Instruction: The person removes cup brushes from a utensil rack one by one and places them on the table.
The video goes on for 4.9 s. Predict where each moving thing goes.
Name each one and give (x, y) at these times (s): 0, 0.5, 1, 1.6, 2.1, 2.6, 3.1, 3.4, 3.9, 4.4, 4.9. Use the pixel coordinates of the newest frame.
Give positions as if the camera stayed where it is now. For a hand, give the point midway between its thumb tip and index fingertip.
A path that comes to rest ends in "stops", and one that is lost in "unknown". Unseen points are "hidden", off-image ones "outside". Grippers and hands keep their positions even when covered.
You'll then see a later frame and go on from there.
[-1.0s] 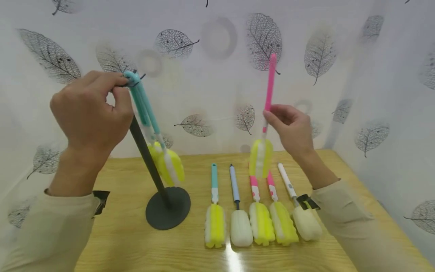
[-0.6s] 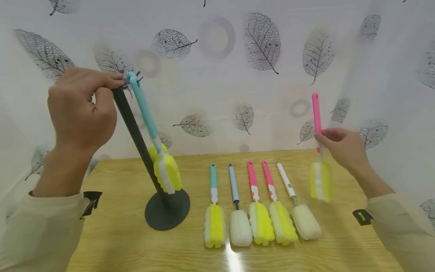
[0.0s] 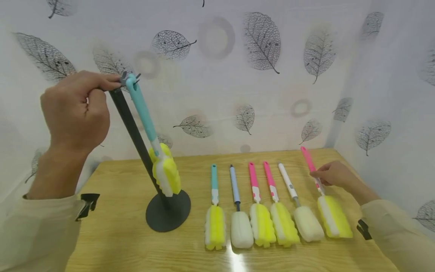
pink-handled yellow sponge brush: (318, 180) (316, 199) stops
teal-handled yellow sponge brush: (156, 144) (156, 144) (156, 144) (156, 144) (156, 144) (148, 149) (152, 145) (181, 146) (191, 188) (196, 203) (197, 204)
left hand: (102, 82) (116, 86) (118, 84) (119, 84) (117, 83) (117, 83) (115, 82) (112, 82) stops

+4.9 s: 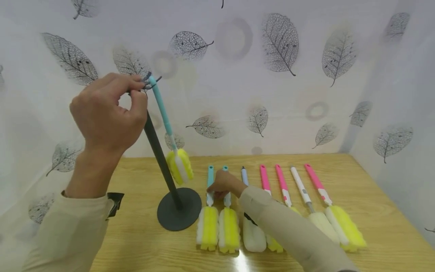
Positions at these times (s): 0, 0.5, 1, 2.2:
teal-handled yellow sponge brush: (171, 134) (171, 134) (173, 147) (318, 127)
right hand: (211, 192) (203, 154) (174, 142) (303, 117)

